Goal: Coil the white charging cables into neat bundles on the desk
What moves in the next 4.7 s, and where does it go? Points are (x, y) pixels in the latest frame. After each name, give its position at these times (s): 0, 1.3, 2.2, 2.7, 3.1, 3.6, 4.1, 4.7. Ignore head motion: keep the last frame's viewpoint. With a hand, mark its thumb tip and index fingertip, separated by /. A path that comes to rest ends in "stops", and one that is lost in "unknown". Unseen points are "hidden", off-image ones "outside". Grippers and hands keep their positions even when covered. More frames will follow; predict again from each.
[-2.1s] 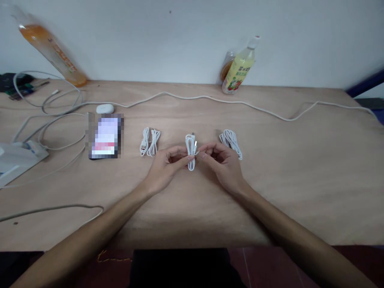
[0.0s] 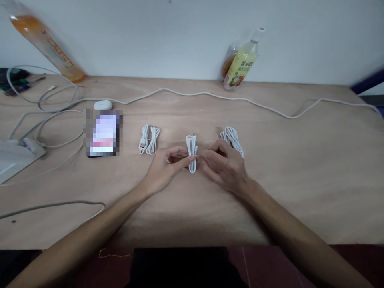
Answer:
thin white twist tie: (198, 156) (200, 152) (204, 156) hidden hidden hidden hidden (198, 146)
left hand: (203, 159)/(199, 159) (198, 157)/(203, 151) (199, 164)/(206, 157) (197, 159)/(201, 151) (199, 159)/(204, 154) (200, 158)/(203, 153) (197, 159)/(200, 152) (194, 160)/(200, 154)
right hand: (202, 158)/(196, 161) (199, 152)/(201, 156) (202, 155)/(204, 162) (200, 153)/(200, 156) (201, 150)/(202, 155) (198, 154)/(201, 155) (200, 154)/(200, 159) (204, 148)/(206, 154)

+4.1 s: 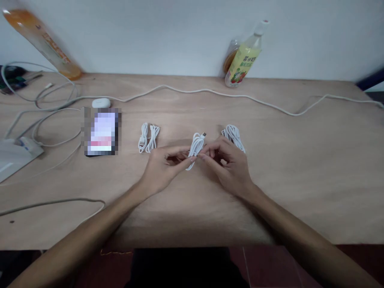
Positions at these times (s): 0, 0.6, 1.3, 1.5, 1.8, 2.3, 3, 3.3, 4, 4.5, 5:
thin white twist tie: hidden (199, 144) (197, 153) (198, 155) (196, 153) (196, 154) (196, 155) (197, 154) (193, 154) (192, 151) (195, 153)
left hand: (198, 158)/(200, 150) (195, 159)/(200, 153) (196, 154)/(196, 158) (196, 154)/(195, 158) (196, 155)/(195, 160) (196, 153)/(194, 161) (197, 154)/(195, 163) (197, 155)/(197, 161) (194, 148)/(191, 155) (200, 158)/(199, 156) (200, 158)/(197, 159)
right hand: (201, 153)/(200, 158) (205, 147)/(206, 152) (200, 155)/(202, 159) (198, 156)/(196, 156) (199, 155)/(194, 158) (200, 155)/(196, 159) (199, 156)/(198, 160) (200, 154)/(198, 160) (195, 157)/(196, 166) (196, 157)/(198, 164) (198, 153)/(201, 159)

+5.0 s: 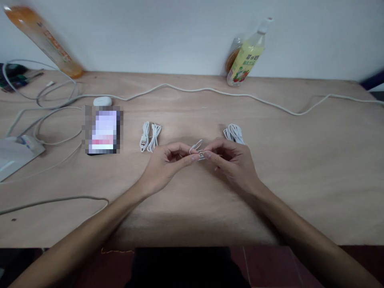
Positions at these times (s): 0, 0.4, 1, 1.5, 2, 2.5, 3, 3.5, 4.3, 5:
left hand: (202, 157)/(199, 158) (204, 155)/(197, 161) (206, 160)/(194, 166) (205, 156)/(197, 162) (202, 157)/(197, 158) (202, 156)/(192, 163) (204, 154)/(194, 162) (205, 155)/(194, 164) (207, 157)/(196, 163) (196, 157)/(196, 161)

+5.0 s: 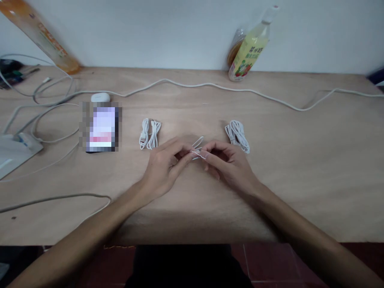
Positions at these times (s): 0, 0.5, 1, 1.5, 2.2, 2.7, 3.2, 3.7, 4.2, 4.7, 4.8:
white USB charging cable: (197, 149) (197, 149) (197, 149) (197, 149) (197, 149) (197, 149) (197, 149) (190, 148) (187, 142) (185, 135) (185, 134)
thin white twist tie: (199, 154) (196, 151) (196, 151) (195, 150) (197, 144) (197, 148) (211, 134) (214, 137) (206, 141) (204, 138) (204, 138)
left hand: (196, 154)/(196, 158) (204, 152)/(196, 160) (209, 152)/(195, 162) (209, 154)/(195, 161) (197, 143)/(193, 150) (196, 148)/(196, 150) (191, 149)/(190, 148) (187, 151)/(186, 154) (188, 146)/(184, 149) (185, 137)/(180, 142) (185, 136)/(179, 141)
right hand: (197, 152)/(201, 160) (198, 152)/(201, 160) (200, 154)/(202, 162) (198, 153)/(201, 158) (204, 142)/(202, 144) (196, 154)/(197, 157) (217, 135)/(212, 136) (216, 137)/(210, 139) (212, 138)/(206, 139) (202, 150)/(197, 150) (201, 152)/(196, 153)

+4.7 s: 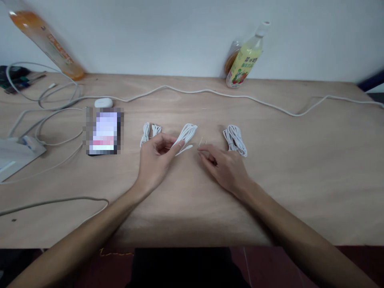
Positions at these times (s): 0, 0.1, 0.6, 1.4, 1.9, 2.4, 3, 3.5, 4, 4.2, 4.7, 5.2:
white USB charging cable: (185, 138) (186, 138) (185, 138) (195, 153) (199, 155) (201, 156) (200, 159) (197, 159) (200, 164) stops
left hand: (186, 140)/(180, 146) (185, 140)/(180, 145) (191, 143)/(182, 141) (190, 138)/(196, 148) (204, 162)/(203, 153) (196, 159)/(205, 151) (182, 155)/(195, 155) (184, 164)/(187, 163) (195, 165)/(202, 161) (196, 157)/(199, 164) (198, 161)/(196, 173) (194, 161)/(192, 173)
right hand: (201, 154)/(197, 154) (200, 156)/(196, 157) (201, 151)/(193, 154) (201, 148)/(195, 147) (204, 143)/(201, 143) (205, 142)/(204, 147) (207, 140)/(204, 145) (204, 143)/(201, 151) (208, 143)/(202, 152) (211, 142)/(206, 149) (198, 152)/(199, 152) (193, 158)/(196, 160)

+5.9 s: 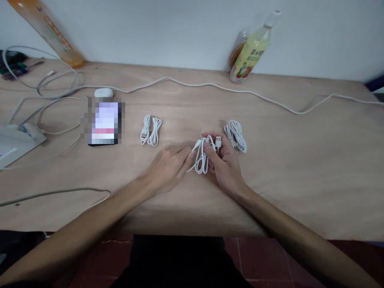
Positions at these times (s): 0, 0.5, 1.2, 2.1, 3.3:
white USB charging cable: (203, 154) (198, 156) (198, 151) (200, 150) (192, 149)
left hand: (196, 154)/(193, 164) (202, 146)/(191, 166) (198, 144)/(203, 153) (203, 151)/(206, 157) (199, 143)/(198, 146)
right hand: (201, 140)/(203, 138) (202, 143)/(198, 137) (203, 141)/(195, 134) (206, 137)/(198, 131) (200, 146)/(200, 138)

